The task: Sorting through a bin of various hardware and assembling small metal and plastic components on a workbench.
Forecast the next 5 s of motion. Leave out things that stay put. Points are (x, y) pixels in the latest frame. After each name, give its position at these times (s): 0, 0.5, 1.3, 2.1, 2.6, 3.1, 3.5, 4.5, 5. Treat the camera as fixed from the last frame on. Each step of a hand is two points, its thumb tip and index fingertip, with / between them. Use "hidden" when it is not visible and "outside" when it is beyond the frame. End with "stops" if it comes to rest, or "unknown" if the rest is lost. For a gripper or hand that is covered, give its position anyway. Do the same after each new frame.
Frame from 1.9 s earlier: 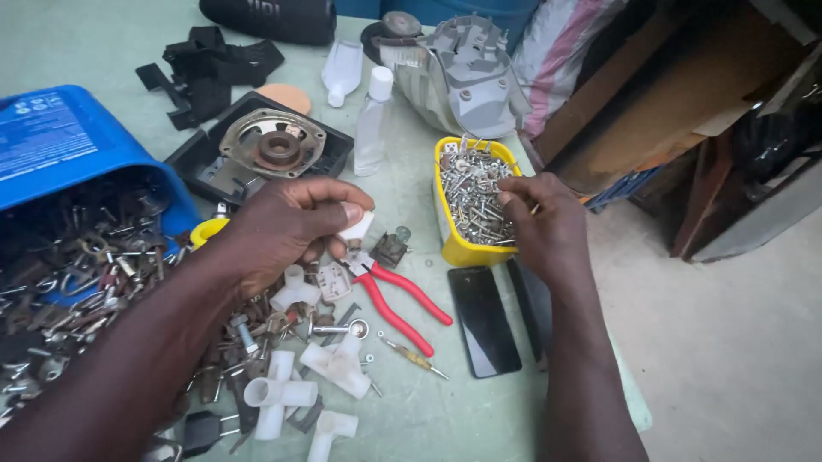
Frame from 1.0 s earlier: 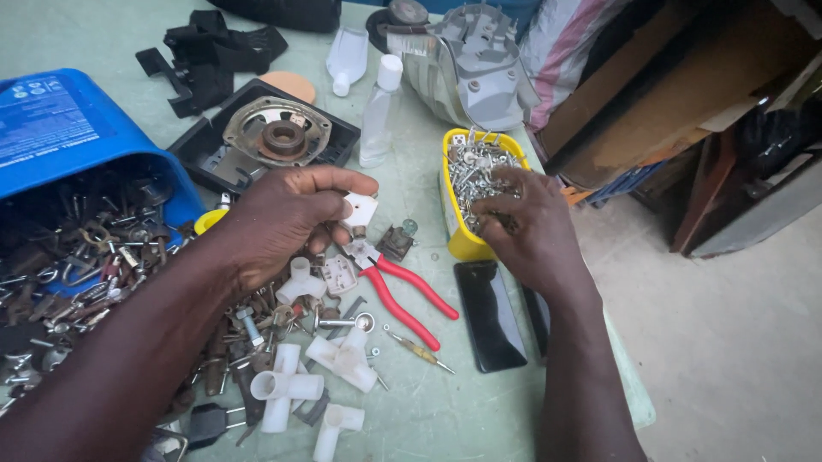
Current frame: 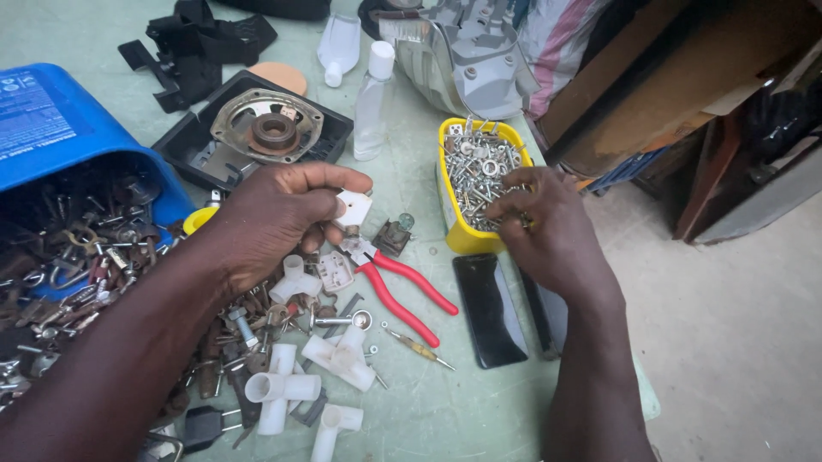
right hand: (505, 217)/(491, 217) (481, 201)/(467, 188) (482, 179)/(479, 181) (516, 164)/(507, 156) (543, 197)/(534, 183) (534, 192)/(525, 186) (540, 201)/(527, 195) (531, 184)/(524, 174) (507, 226)/(503, 215)

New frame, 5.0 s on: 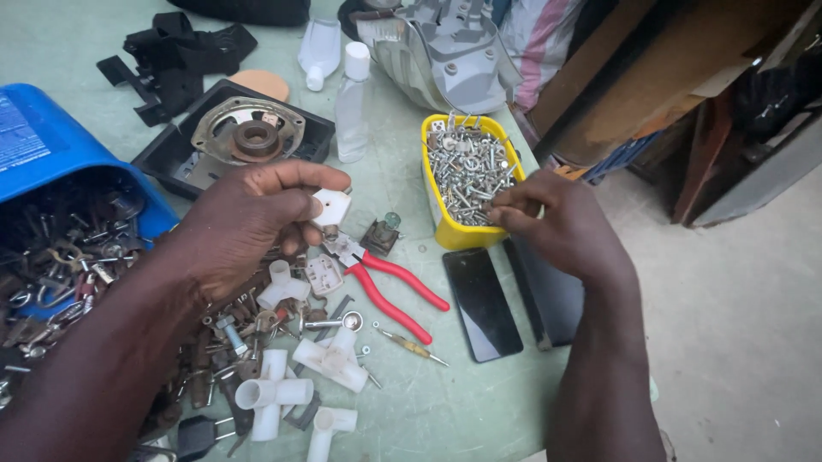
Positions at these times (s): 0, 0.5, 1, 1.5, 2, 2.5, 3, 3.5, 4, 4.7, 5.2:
small white plastic component with metal stud: (330, 208) (330, 207) (329, 211) (331, 214) (333, 215) (329, 211) (315, 193) (308, 190) (314, 194) (350, 231) (347, 241)
left hand: (311, 207)/(347, 186) (309, 204)/(345, 184) (312, 209)/(345, 189) (314, 210)/(348, 193) (316, 212)/(349, 194) (308, 210)/(347, 191) (291, 194)/(333, 169) (283, 188)/(325, 165) (291, 192)/(331, 169) (333, 219)/(367, 203) (339, 222)/(371, 213)
right hand: (493, 218)/(489, 207) (494, 207)/(485, 202) (495, 190)/(485, 181) (506, 220)/(487, 218) (489, 212)/(494, 228) (502, 191)/(500, 188) (502, 173)/(499, 174) (487, 153)/(488, 149) (491, 161)/(491, 155) (381, 227)/(377, 226) (367, 238)/(365, 237)

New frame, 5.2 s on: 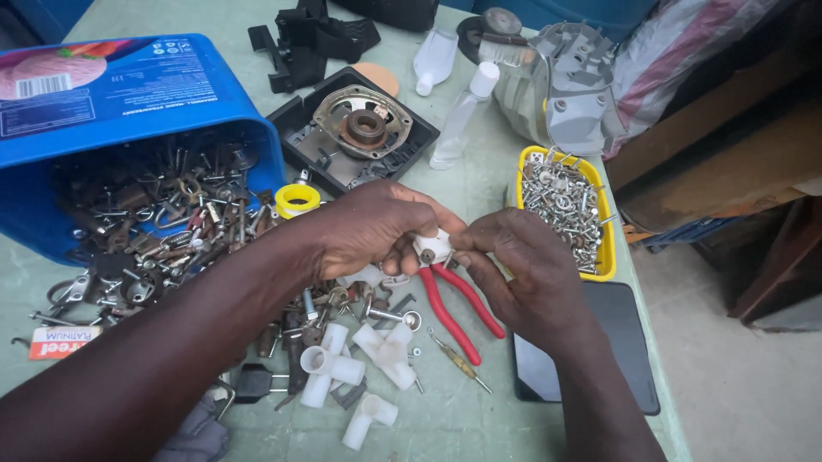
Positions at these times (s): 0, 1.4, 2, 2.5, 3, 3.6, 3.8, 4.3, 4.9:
small white plastic component with metal stud: (432, 246) (340, 208) (346, 217) (346, 223) (309, 193) (326, 207) stops
left hand: (433, 228)/(459, 226) (335, 224)/(336, 172) (338, 232)/(339, 187) (339, 236)/(335, 201) (300, 207)/(300, 168) (320, 222)/(317, 178) (320, 225)/(321, 182) stops
right hand: (461, 250)/(459, 249) (360, 243)/(364, 234) (361, 242)/(362, 232) (357, 250)/(355, 239) (369, 277)/(367, 268) (566, 225)/(566, 221) (579, 214)/(556, 205) (572, 198)/(564, 196) (570, 185)/(559, 166)

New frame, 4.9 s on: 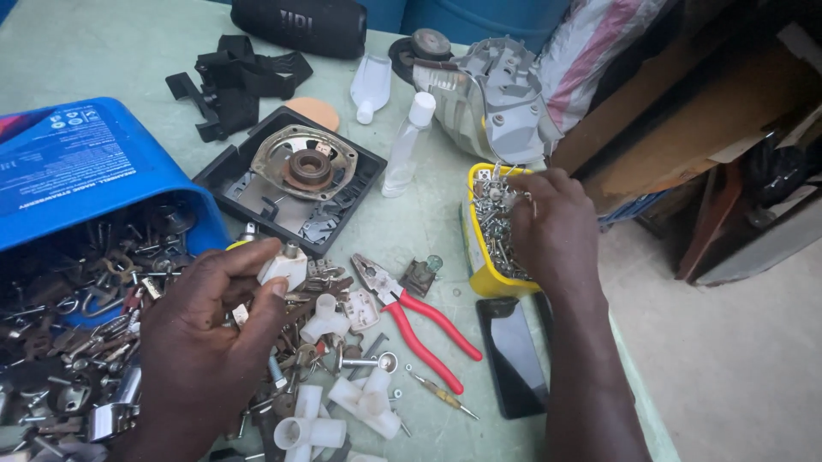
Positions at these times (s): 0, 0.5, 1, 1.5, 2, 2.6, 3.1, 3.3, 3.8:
right hand: (522, 198)/(509, 180) (537, 216)/(529, 212) (528, 204)/(516, 189) (413, 231)/(411, 228) (414, 216)/(405, 220) (516, 192)/(500, 179) (500, 205)/(474, 180) (508, 201)/(489, 181) (522, 201)/(508, 191)

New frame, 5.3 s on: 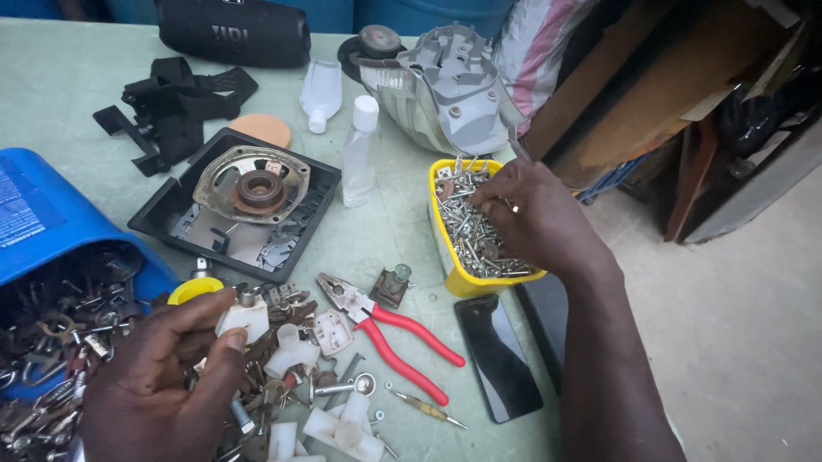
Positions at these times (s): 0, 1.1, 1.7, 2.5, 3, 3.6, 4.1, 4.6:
left hand: (240, 334)/(224, 291) (245, 337)/(230, 293) (241, 335)/(228, 293) (250, 335)/(232, 291) stops
right hand: (493, 203)/(470, 200) (456, 236)/(446, 227) (475, 211)/(476, 203) (490, 232)/(486, 203) (510, 200)/(502, 195) (497, 246)/(497, 245) (510, 225)/(513, 214) (508, 230)/(492, 221)

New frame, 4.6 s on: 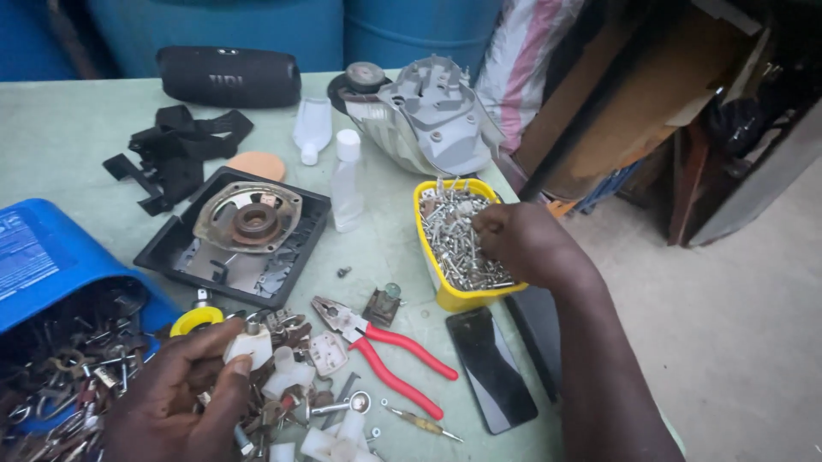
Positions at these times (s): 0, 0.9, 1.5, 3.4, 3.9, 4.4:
small white plastic component with metal stud: (249, 348) (243, 349) (246, 348) (294, 307) (282, 309) (282, 308)
left hand: (244, 355)/(233, 320) (243, 363)/(227, 320) (247, 365)/(231, 321) (285, 318)/(284, 278) (275, 320)/(274, 279) (276, 317)/(273, 281)
right hand: (493, 244)/(477, 237) (510, 243)/(497, 250) (503, 246)/(486, 239) unknown

